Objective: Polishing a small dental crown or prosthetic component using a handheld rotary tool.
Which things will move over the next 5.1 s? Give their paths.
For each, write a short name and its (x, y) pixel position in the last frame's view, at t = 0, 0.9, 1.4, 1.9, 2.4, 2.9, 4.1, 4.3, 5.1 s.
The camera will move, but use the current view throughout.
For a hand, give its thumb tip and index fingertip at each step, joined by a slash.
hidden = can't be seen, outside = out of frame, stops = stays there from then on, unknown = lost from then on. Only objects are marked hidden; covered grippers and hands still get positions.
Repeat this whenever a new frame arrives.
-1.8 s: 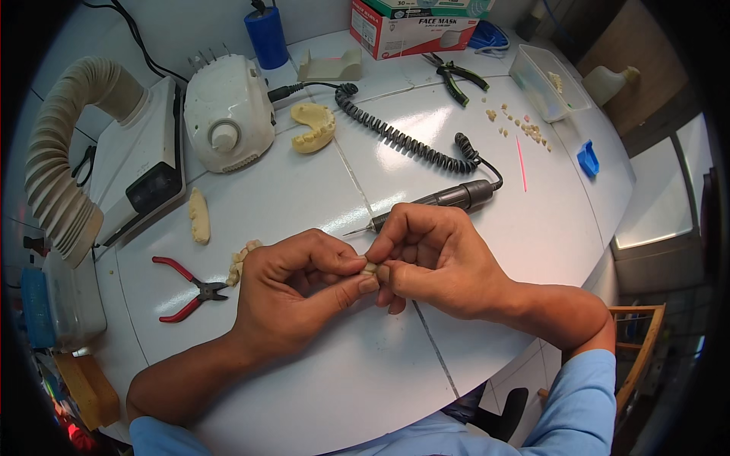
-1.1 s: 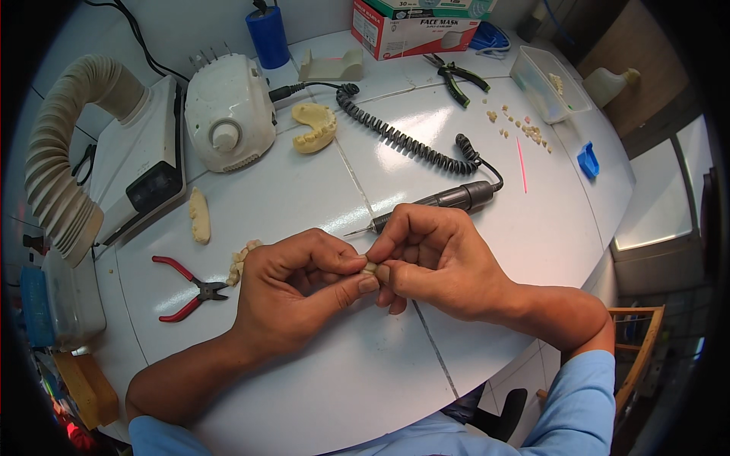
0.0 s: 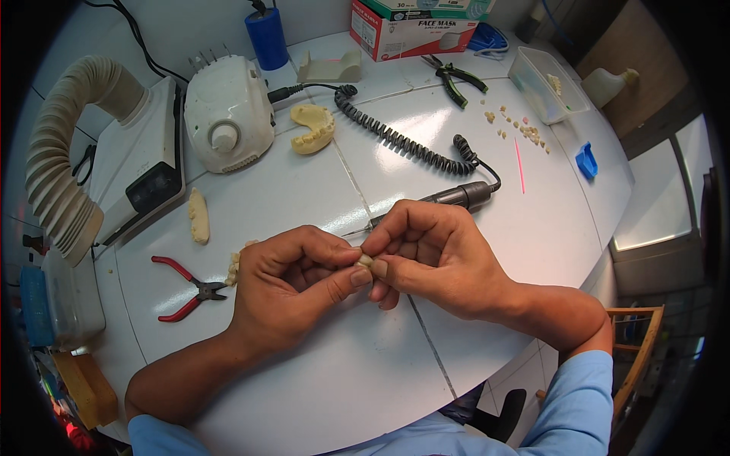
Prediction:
small ivory dental crown piece: (365, 261) (364, 258) (363, 272) (360, 278) (358, 273) (360, 276) (361, 264) stops
left hand: (357, 280)/(356, 263) (359, 267)/(355, 250) (361, 287)/(357, 270) (357, 293)/(352, 278) (352, 284)/(347, 271) (355, 292)/(349, 277) (361, 276)/(351, 257) (362, 279)/(352, 261) (362, 285)/(360, 256)
right hand: (375, 267)/(368, 255) (377, 261)/(368, 252) (376, 278)/(373, 269) (374, 286)/(373, 279) (372, 273)/(377, 274) (378, 280)/(383, 281) (378, 268)/(381, 276) stops

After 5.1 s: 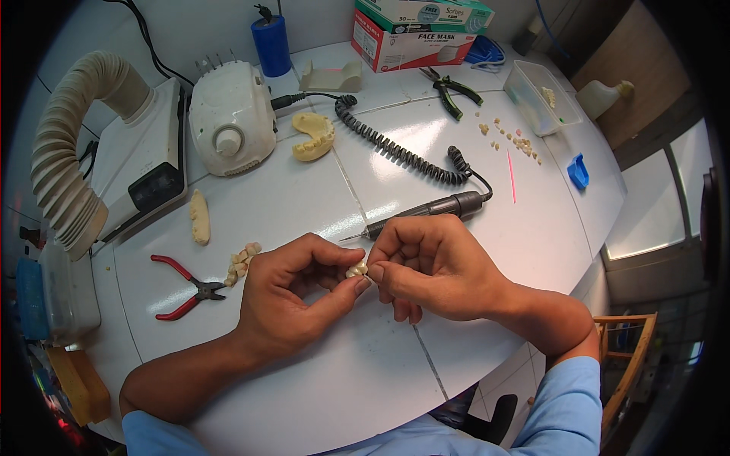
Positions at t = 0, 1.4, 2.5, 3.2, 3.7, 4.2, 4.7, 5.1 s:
small ivory dental crown piece: (357, 269) (360, 284) (360, 285) (367, 291) (365, 280) (363, 289) (366, 282) (363, 288)
left hand: (358, 288)/(356, 260) (361, 301)/(354, 275) (360, 301)/(357, 278) (364, 303)/(362, 284) (362, 298)/(357, 276) (364, 301)/(357, 278) (369, 297)/(356, 280) (364, 302)/(352, 287)
right hand: (376, 271)/(377, 279) (373, 285)/(376, 289) (371, 288)/(377, 293) (382, 291)/(388, 286) (380, 283)/(382, 292) (366, 284)/(388, 294) (373, 285)/(389, 282) (374, 282)/(389, 293)

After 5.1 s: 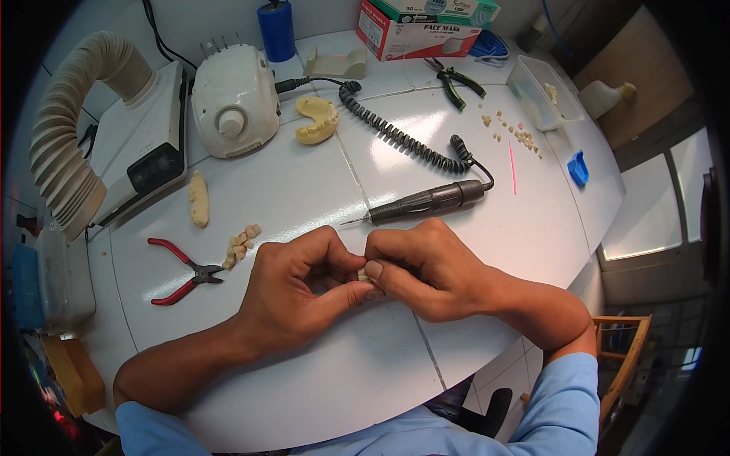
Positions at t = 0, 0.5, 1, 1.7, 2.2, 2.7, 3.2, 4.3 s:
small ivory dental crown piece: (363, 274) (360, 260) (379, 318) (385, 310) (340, 228) (344, 232) (347, 239) (346, 238)
dark rotary handpiece with coiled cord: (428, 201) (428, 201) (428, 201) (421, 208) (428, 187) (432, 211) (427, 223) (427, 224)
left hand: (364, 287)/(352, 272) (362, 280)/(354, 257) (376, 325)/(386, 310) (380, 325)/(398, 306) (341, 241)/(346, 220) (350, 245)/(347, 224) (348, 249)/(349, 229) (350, 248)/(350, 231)
right hand: (375, 267)/(390, 279) (383, 255)/(381, 254) (425, 217)/(408, 196) (411, 231)/(405, 196) (423, 207)/(421, 186) (401, 217)/(422, 212) (395, 230)/(420, 222) (393, 229)/(418, 222)

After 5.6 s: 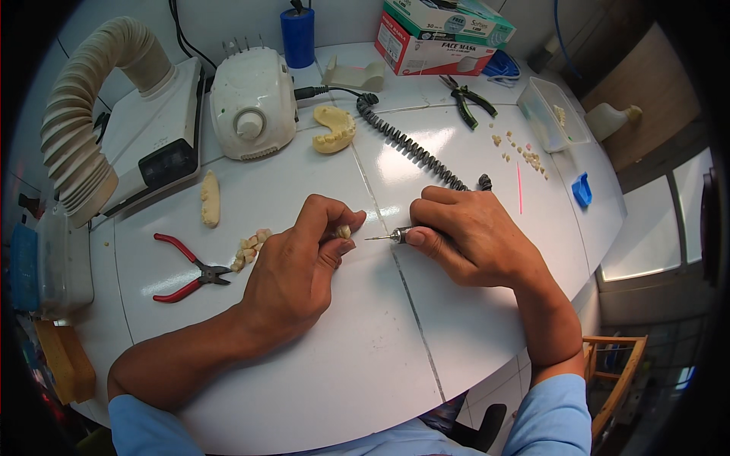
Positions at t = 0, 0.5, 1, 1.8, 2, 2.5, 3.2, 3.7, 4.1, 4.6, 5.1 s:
small ivory dental crown piece: (343, 233) (353, 242) (356, 245) (355, 245) (355, 245) (354, 243) (353, 244) (353, 245) (354, 245) (353, 227) (376, 252)
dark rotary handpiece with coiled cord: (443, 235) (440, 237) (438, 238) (439, 241) (439, 240) (438, 240) (437, 240) (437, 241) (437, 240) (443, 199) (439, 198)
left hand: (341, 240)/(343, 221) (352, 251)/(359, 233) (356, 254)/(360, 237) (354, 254)/(358, 239) (353, 254)/(359, 238) (354, 253)/(358, 236) (355, 253)/(356, 238) (353, 253)/(355, 240) (354, 254)/(356, 240) (356, 235)/(356, 222) (378, 261)/(383, 245)
right hand: (406, 234)/(424, 234) (405, 237)/(427, 235) (402, 241)/(421, 234) (404, 243)/(422, 237) (404, 242)/(421, 236) (402, 240)/(420, 236) (400, 241)/(421, 237) (401, 240)/(419, 236) (400, 242)/(420, 237) (417, 211)/(430, 191) (416, 220)/(418, 180)

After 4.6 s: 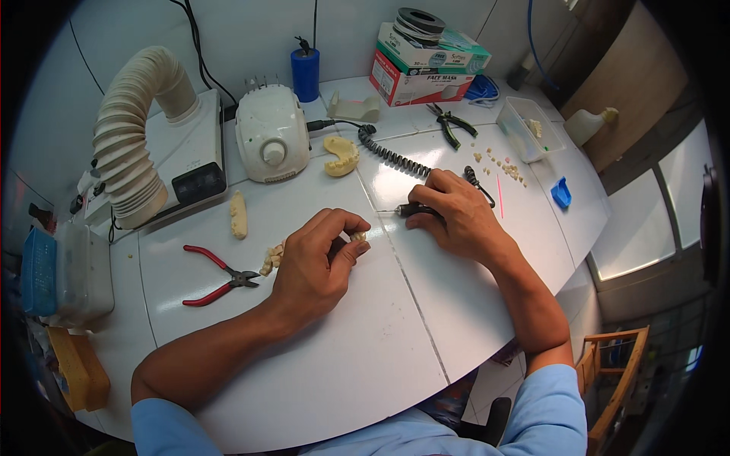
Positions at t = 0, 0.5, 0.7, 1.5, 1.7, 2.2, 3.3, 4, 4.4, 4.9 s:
small ivory dental crown piece: (358, 236) (378, 255) (376, 260) (369, 275) (364, 272) (366, 276) (377, 275) hidden hidden (373, 238)
left hand: (360, 242)/(360, 232) (380, 263)/(384, 250) (381, 295)/(392, 283) (362, 284)/(373, 270) (359, 280)/(370, 267) (362, 282)/(370, 270) (376, 284)/(383, 272) (383, 273)/(380, 264) (386, 275)/(390, 261) (375, 242)/(379, 232)
right hand: (410, 221)/(420, 204) (410, 228)/(410, 194) (469, 232)/(486, 195) (444, 308)/(465, 289) (448, 309)/(465, 289) (440, 336)/(463, 310) (458, 327)/(476, 308) (506, 252)/(516, 248) (518, 275)/(518, 272) (561, 316)/(548, 308)

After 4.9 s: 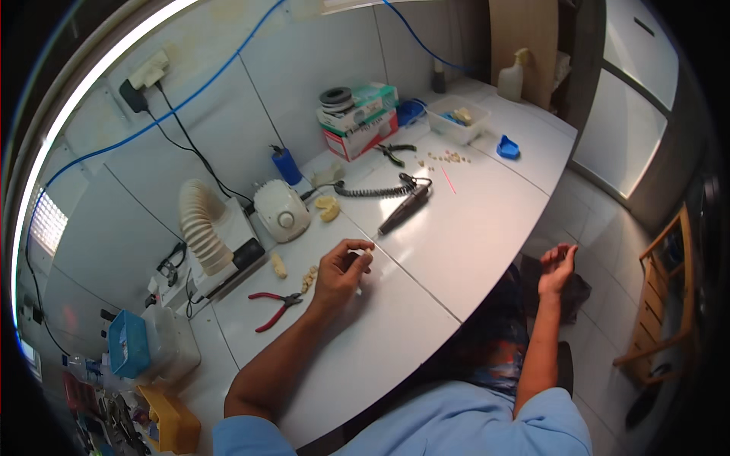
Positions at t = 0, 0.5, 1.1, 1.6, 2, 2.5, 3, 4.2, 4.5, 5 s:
small ivory dental crown piece: (368, 252) (357, 253) (359, 250) (358, 250) (358, 254) (365, 264) stops
dark rotary handpiece with coiled cord: (404, 210) (404, 210) (400, 224) (398, 215) (382, 220) (395, 230) (399, 235) stops
left hand: (369, 254)/(372, 247) (358, 254)/(359, 248) (363, 252)/(360, 246) (360, 251)/(357, 244) (362, 254)/(355, 249) (369, 266)/(365, 260) (372, 271)/(370, 260) unknown
right hand: (576, 245)/(560, 245) (610, 239)/(593, 240) (408, 235)/(389, 217) (399, 226)/(393, 216) (373, 232)/(385, 220) (388, 245)/(405, 233) (388, 255)/(404, 243) stops

